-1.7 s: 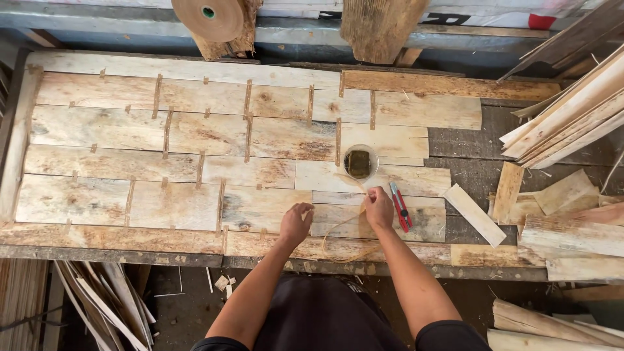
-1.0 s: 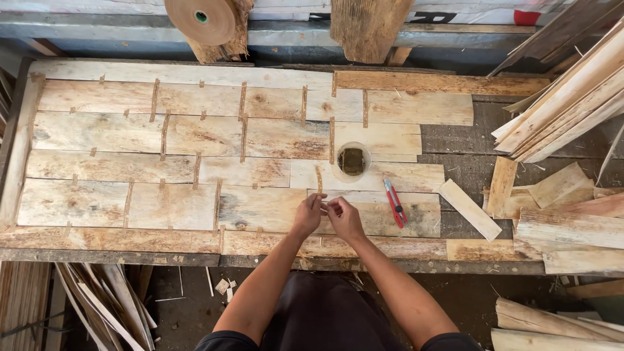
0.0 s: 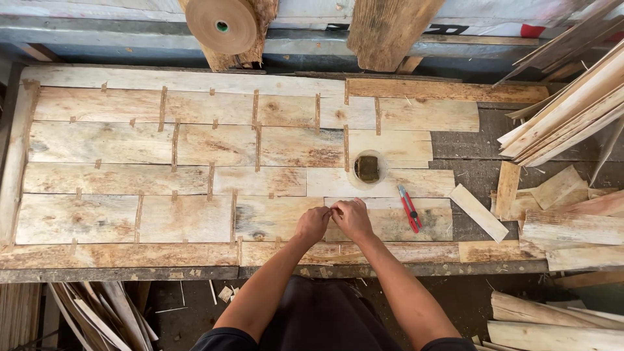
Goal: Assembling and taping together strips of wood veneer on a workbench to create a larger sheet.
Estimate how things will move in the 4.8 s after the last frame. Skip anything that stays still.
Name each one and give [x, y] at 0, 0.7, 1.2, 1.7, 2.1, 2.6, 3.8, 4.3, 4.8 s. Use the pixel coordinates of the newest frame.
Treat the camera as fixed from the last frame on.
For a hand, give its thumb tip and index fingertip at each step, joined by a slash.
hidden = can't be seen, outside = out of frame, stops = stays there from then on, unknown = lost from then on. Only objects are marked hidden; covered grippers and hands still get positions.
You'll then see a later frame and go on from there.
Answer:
short piece of brown paper tape: [330, 209] [339, 198] [347, 200] [347, 200] [348, 212] [367, 174] [350, 163] [270, 130] [253, 120]
left hand: [330, 212]/[328, 215] [329, 203]/[328, 188] [353, 203]/[352, 197] [355, 208]/[355, 209] [354, 202]/[349, 207] [362, 180]/[358, 190] [342, 169]/[339, 177] [270, 138]/[274, 145] [256, 130]/[260, 135]
right hand: [332, 211]/[332, 210] [352, 197]/[347, 197] [354, 192]/[347, 188] [354, 195]/[343, 191] [366, 190]/[362, 186] [374, 168]/[378, 163] [370, 155]/[387, 151] [315, 114]/[314, 114] [319, 97]/[315, 96]

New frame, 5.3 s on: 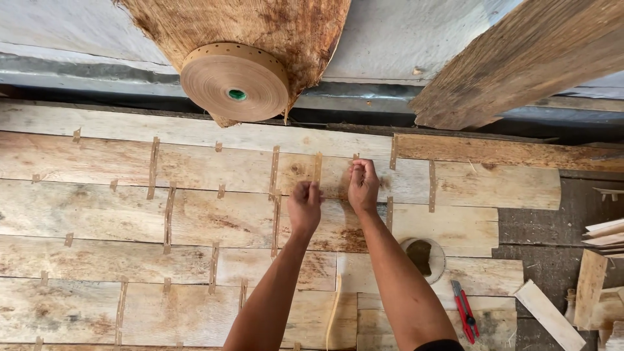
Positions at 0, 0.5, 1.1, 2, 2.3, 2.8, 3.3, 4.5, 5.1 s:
left hand: [314, 184]/[319, 188] [313, 178]/[316, 184] [316, 177]/[315, 182] [316, 176]/[316, 182] [316, 175]/[315, 182] [322, 175]/[320, 182] [329, 189]/[324, 188] [324, 199]/[320, 198] [325, 199]/[321, 203]
right hand: [357, 164]/[353, 163] [329, 148]/[332, 148] [318, 149]/[329, 153] [316, 149]/[330, 153] [314, 154]/[328, 153] [312, 157]/[328, 150] [312, 155]/[328, 150] [313, 148]/[328, 153] [322, 155]/[329, 151]

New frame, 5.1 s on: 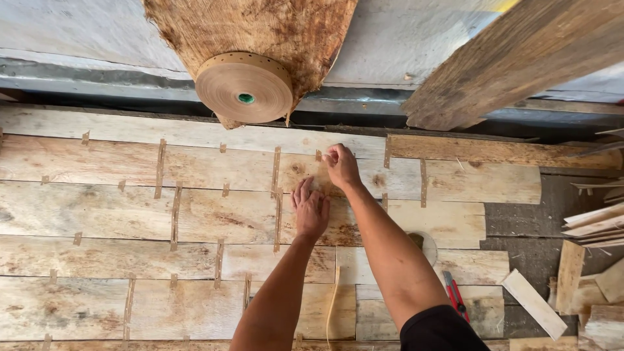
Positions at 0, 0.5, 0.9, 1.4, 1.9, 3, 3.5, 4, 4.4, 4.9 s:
short piece of brown paper tape: hidden hidden [328, 221] [360, 232] [410, 252] [333, 214] [301, 205] [303, 205] [306, 205] [309, 205]
left hand: [327, 197]/[323, 201] [313, 196]/[314, 201] [328, 222]/[328, 226] [353, 244]/[352, 246] [402, 260]/[395, 264] [332, 225]/[332, 229] [298, 217]/[303, 219] [302, 217]/[306, 219] [306, 215]/[309, 218] [307, 215]/[310, 219]
right hand: [323, 156]/[330, 152] [338, 194]/[339, 190] [331, 212]/[331, 213] [369, 229]/[370, 219] [441, 256]/[453, 244] [430, 225]/[438, 220] [323, 197]/[318, 194] [320, 196]/[314, 180] [310, 191]/[315, 192] [308, 189]/[317, 193]

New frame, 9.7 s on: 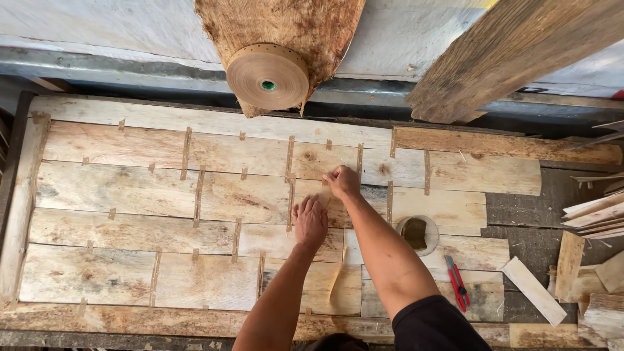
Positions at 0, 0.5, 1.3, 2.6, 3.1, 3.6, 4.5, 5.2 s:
long strip of brown paper tape: [336, 279] [336, 279] [336, 279] [338, 298] [337, 296] [380, 303] [441, 310] [438, 311]
short piece of brown paper tape: hidden hidden [315, 224] [317, 270] [328, 275] [358, 275] [420, 268] hidden
left hand: [324, 210]/[321, 206] [324, 211]/[321, 207] [312, 237]/[316, 238] [318, 282]/[318, 281] [325, 286]/[325, 285] [350, 287]/[351, 284] [422, 271]/[421, 270] [408, 240]/[407, 238]
right hand: [322, 174]/[334, 178] [325, 186]/[335, 179] [365, 244]/[362, 238] [341, 300]/[345, 294] [333, 301]/[335, 279] [392, 295]/[393, 293] [434, 274]/[433, 270] [433, 241]/[436, 238]

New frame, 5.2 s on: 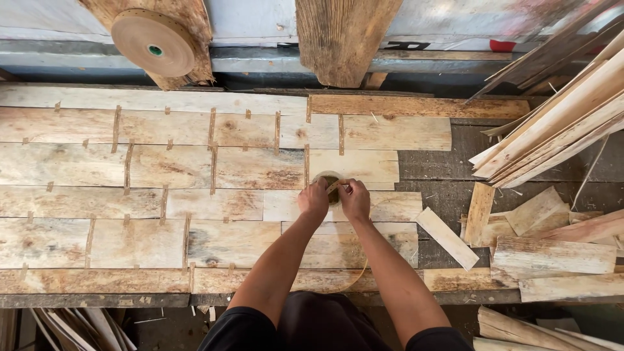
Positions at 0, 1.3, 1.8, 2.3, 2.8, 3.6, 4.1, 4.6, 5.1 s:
long strip of brown paper tape: [365, 259] [371, 239] stops
left hand: [323, 190]/[323, 188] [323, 187]/[320, 180] [325, 188]/[319, 179] [323, 188]/[318, 179] [324, 188]/[318, 178] [332, 187]/[320, 189] [330, 193]/[324, 198] [327, 203]/[321, 202] [323, 212]/[318, 208]
right hand: [338, 185]/[343, 184] [333, 186]/[343, 185] [330, 187]/[344, 184] [329, 187]/[343, 185] [329, 186]/[343, 185] [328, 182]/[344, 186] [328, 182]/[345, 183] [326, 183]/[345, 184] [325, 187]/[343, 183]

